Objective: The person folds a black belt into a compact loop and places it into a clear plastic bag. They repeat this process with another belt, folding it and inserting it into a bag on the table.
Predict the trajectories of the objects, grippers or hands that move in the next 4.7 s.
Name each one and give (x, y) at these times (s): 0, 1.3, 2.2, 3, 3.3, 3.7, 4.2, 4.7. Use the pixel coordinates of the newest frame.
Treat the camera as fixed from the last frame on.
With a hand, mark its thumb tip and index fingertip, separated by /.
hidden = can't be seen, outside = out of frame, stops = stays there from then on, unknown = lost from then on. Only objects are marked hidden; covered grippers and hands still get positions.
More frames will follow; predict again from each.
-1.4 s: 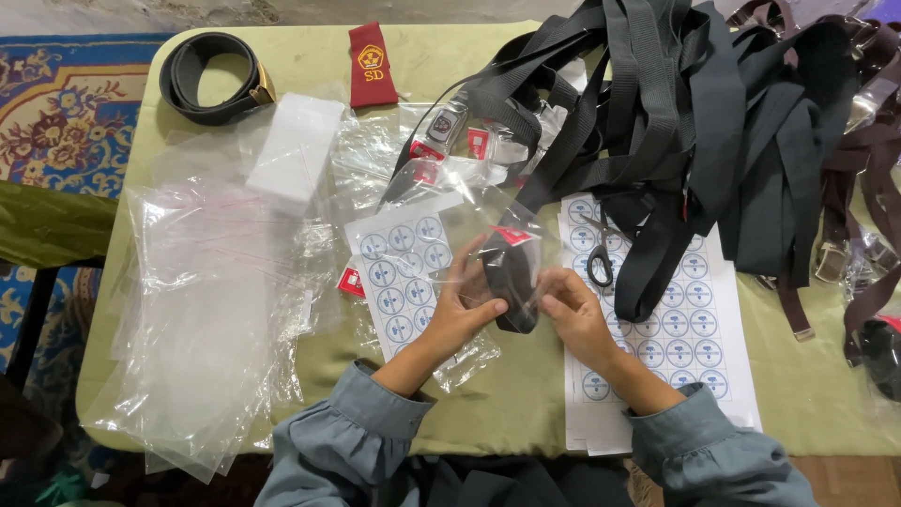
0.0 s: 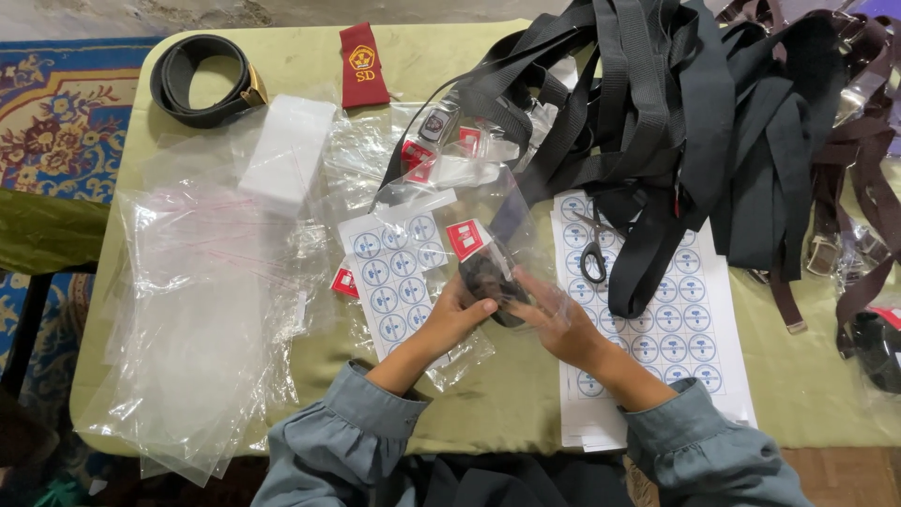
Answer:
coiled black belt with red tag: (489, 275) (511, 269) (496, 284) (498, 278) (500, 279) (501, 289) (500, 284) (492, 277)
clear plastic bag: (500, 256) (520, 281) (512, 284) (523, 284) (523, 284) (525, 293) stops
left hand: (496, 301)/(493, 266) (520, 345)/(495, 256) (520, 330)/(470, 245) (512, 318)/(504, 276) (511, 320)/(470, 235) (523, 353)/(474, 246) (523, 351)/(482, 254) (515, 354)/(511, 320)
right hand: (527, 308)/(505, 306) (527, 303)/(526, 298) (533, 327)/(528, 310) (528, 308)/(512, 304) (526, 308)/(515, 303) (523, 318)/(519, 309) (519, 330)/(522, 327) (492, 319)/(488, 313)

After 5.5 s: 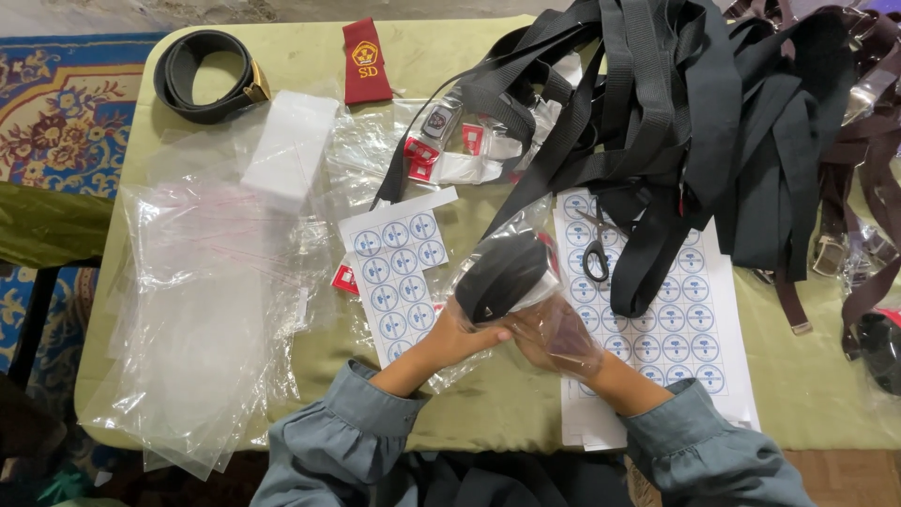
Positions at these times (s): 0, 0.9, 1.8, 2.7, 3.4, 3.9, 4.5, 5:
coiled black belt with red tag: (504, 277) (496, 280) (504, 271) (491, 266) (434, 218) (443, 222) (442, 217) (475, 243)
clear plastic bag: (528, 293) (525, 295) (527, 293) (513, 279) (471, 246) (474, 250) (478, 258) (483, 278)
left hand: (513, 329)/(508, 278) (506, 337)/(495, 275) (512, 317)/(514, 279) (497, 314)/(504, 264) (431, 256)/(441, 226) (446, 261)/(451, 233) (433, 256)/(445, 231) (448, 280)/(472, 255)
right hand: (491, 331)/(501, 315) (489, 338)/(500, 313) (508, 315)/(495, 313) (537, 307)/(525, 280) (522, 305)/(536, 276) (569, 266)/(620, 254) (602, 268)/(606, 272) (600, 250)/(587, 251)

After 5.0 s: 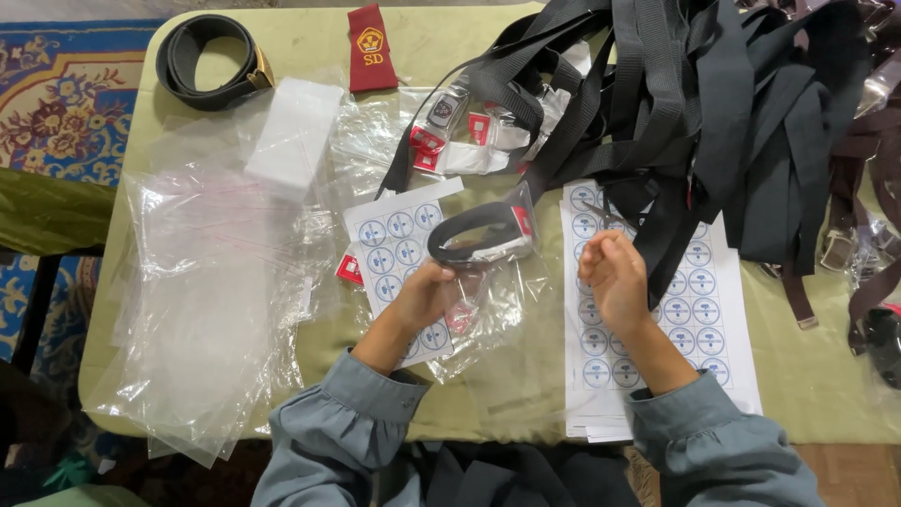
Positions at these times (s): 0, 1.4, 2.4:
coiled black belt with red tag: (480, 235) (530, 248) (543, 221)
clear plastic bag: (489, 270) (535, 297) (529, 287)
left hand: (453, 272)/(477, 247) (488, 276)/(477, 228) (438, 247)/(444, 220)
right hand: (606, 244)/(593, 244) (589, 264)/(597, 278) (618, 243)/(619, 219)

